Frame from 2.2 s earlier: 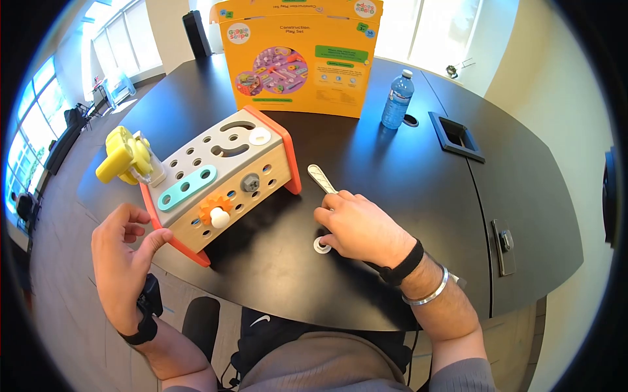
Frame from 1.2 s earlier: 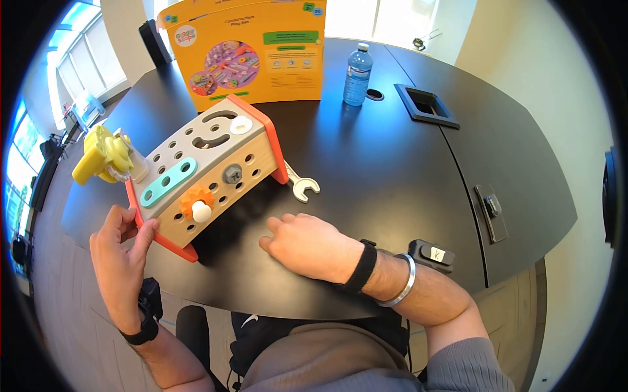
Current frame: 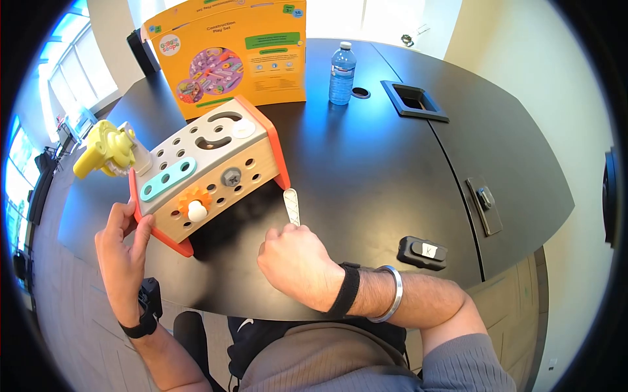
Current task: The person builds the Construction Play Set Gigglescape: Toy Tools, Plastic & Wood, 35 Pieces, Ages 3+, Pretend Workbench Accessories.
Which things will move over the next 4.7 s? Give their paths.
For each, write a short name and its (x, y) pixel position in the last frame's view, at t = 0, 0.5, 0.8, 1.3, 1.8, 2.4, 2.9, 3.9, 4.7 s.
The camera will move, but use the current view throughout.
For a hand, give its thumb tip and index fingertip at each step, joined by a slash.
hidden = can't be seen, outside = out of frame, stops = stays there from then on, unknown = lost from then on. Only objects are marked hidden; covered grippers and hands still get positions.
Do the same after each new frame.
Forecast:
wooden toy workbench: (204, 171) (207, 169) (206, 169) (217, 168) (226, 171) (228, 172) (227, 172) (227, 170) (235, 167)
white toy wrench: (293, 216) (268, 226) (263, 226) (270, 214) (277, 209) (287, 208) stops
white plastic nut: (258, 248) (258, 248) (258, 248) (258, 248) (258, 248) (253, 246) (244, 229) stops
left hand: (146, 213)/(134, 210) (149, 210)/(137, 205) (149, 209)/(138, 205) (163, 208)/(148, 200) (164, 207)/(151, 196) (166, 207)/(154, 194) (167, 206)/(152, 196) (168, 206)/(153, 194) (176, 209)/(159, 183)
right hand: (281, 261)/(285, 256) (267, 271)/(266, 265) (271, 266)/(269, 262) (288, 239)/(291, 237) (288, 237)/(294, 234) (272, 273)/(266, 259) (271, 278)/(253, 237) (274, 273)/(267, 216) (275, 271)/(262, 224)

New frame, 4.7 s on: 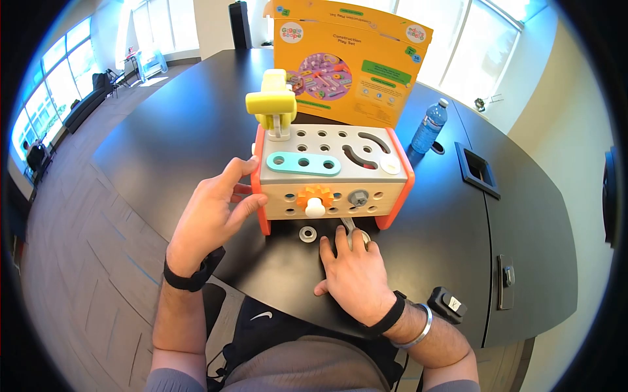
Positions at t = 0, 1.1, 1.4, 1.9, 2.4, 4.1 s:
left hand: (265, 194)/(255, 161) (258, 205)/(254, 164) (262, 226)/(259, 185) (318, 364)/(321, 351) (332, 340)/(336, 335) (336, 330)/(332, 327)
right hand: (321, 283)/(328, 237) (322, 270)/(321, 244) (309, 280)/(305, 262) outside/(327, 379) (319, 349)/(331, 349) (327, 340)/(338, 341)

